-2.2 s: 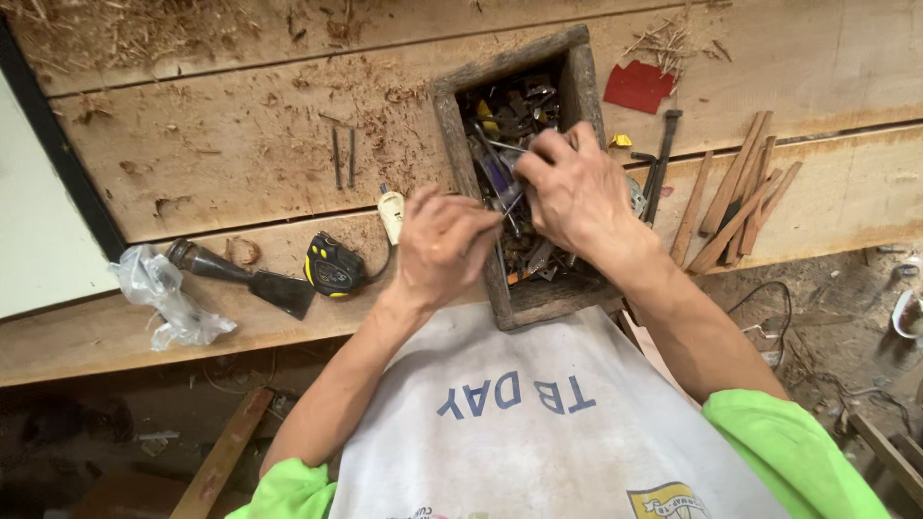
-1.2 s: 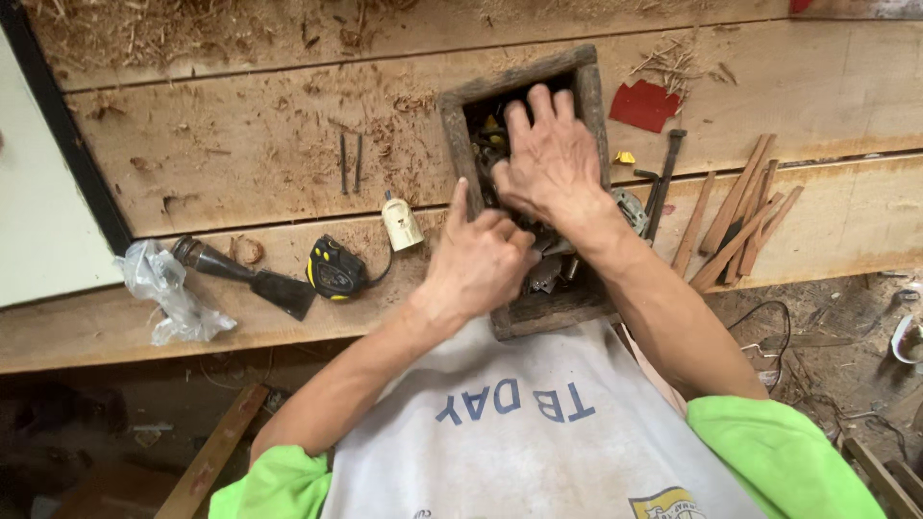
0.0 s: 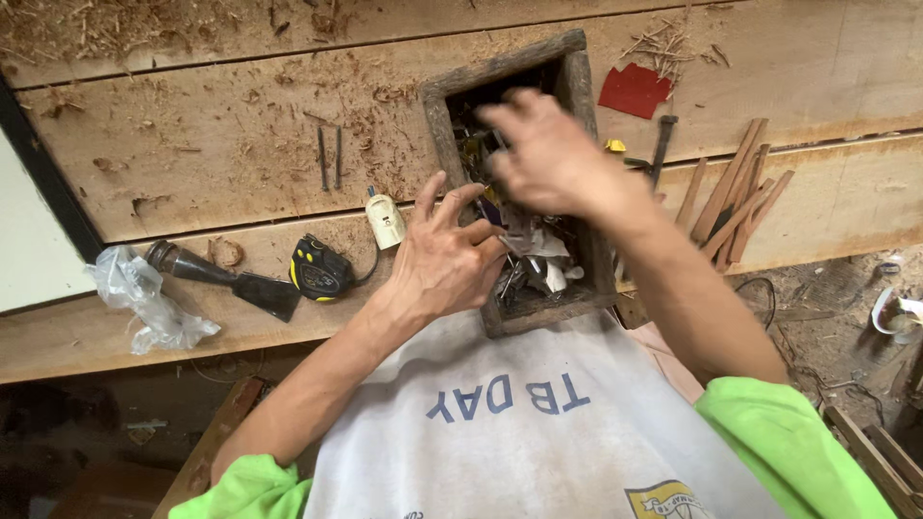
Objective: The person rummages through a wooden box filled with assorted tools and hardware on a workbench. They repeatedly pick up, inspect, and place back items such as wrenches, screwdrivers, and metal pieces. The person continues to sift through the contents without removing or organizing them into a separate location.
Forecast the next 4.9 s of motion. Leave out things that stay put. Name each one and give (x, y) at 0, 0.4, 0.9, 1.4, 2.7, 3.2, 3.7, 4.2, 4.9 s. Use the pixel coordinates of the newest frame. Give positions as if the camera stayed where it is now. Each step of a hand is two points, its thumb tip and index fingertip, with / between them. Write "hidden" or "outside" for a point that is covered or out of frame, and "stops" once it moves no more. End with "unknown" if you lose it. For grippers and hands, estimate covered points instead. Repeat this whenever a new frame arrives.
wooden box of hardware: (516, 180) (516, 180) (516, 180) (516, 180) (515, 176) (550, 190) (545, 239) (557, 229) (539, 239)
long dark metal rod: (658, 161) (658, 161) (658, 161) (658, 161) (658, 161) (658, 161) (658, 161) (658, 161) (639, 175)
purple-handled screwdriver: (490, 212) (489, 222) (524, 234) stops
orange plastic piece: (558, 202) (562, 204) (567, 207) (562, 242) stops
left hand: (493, 257)/(495, 248) (478, 254)/(479, 244) (491, 247)/(492, 233) (489, 240)/(496, 225) (495, 205)/(439, 174) (510, 209)/(458, 167) (521, 237)/(469, 184) (516, 234)/(477, 186) (510, 245)/(465, 201)
right hand: (506, 151)/(488, 109) (514, 238)/(514, 216) (521, 264)/(520, 242) (527, 261)/(523, 243) (524, 270)/(506, 268) (536, 280)/(528, 284) (513, 321)/(504, 315) (577, 338)/(585, 316) (621, 217)/(627, 222)

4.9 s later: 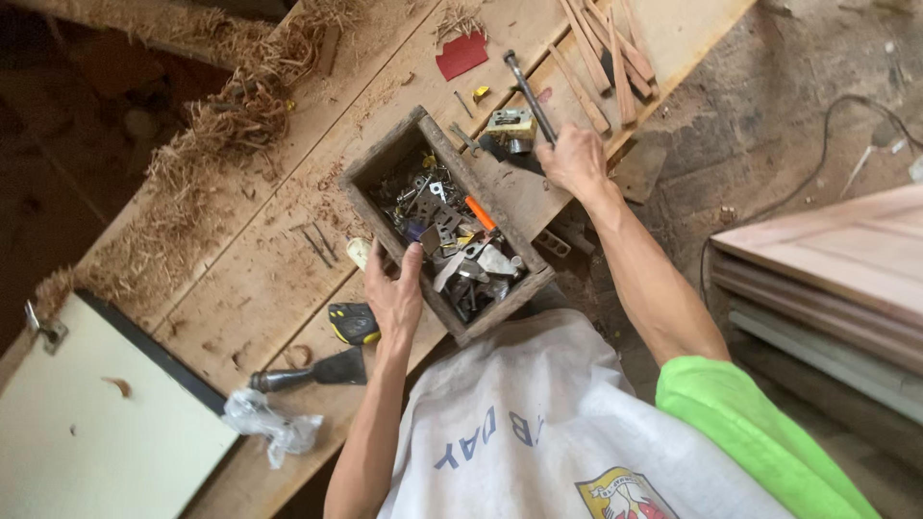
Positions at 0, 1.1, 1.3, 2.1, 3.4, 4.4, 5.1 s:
wooden box of hardware: (446, 223) (423, 228) stops
long dark metal rod: (532, 104) (428, 280) stops
metal hinge on cream block: (509, 124) (503, 124) (530, 119) (433, 212) stops
curved black tool: (515, 156) (498, 165) (514, 154) (405, 271) (402, 252) hidden (434, 258)
left hand: (415, 245)/(375, 233) (443, 260)/(408, 248) (429, 256)/(404, 245) (432, 255)/(396, 237) (397, 245)/(379, 232) (405, 201)/(393, 189) (407, 156)/(407, 160)
right hand: (550, 147)/(561, 148) (503, 147)/(504, 125) (517, 156)/(508, 138) (474, 136)/(464, 125) (473, 124)/(473, 126) (467, 104)/(474, 115) (482, 208)/(483, 204)

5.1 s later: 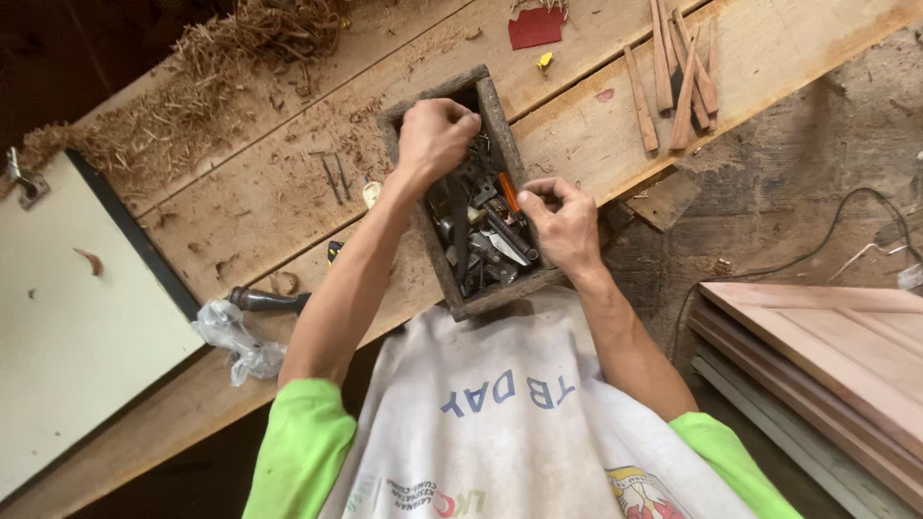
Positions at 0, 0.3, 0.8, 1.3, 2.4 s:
wooden box of hardware: (473, 192) (473, 192) (492, 184) (467, 199) outside
left hand: (468, 124)/(466, 129) (477, 154)/(476, 154) (463, 206)/(400, 166) (437, 218)/(397, 187) outside
right hand: (525, 194)/(526, 190) (532, 199)/(535, 194) (566, 277)/(563, 274) (482, 289)/(487, 290) outside/(366, 509)

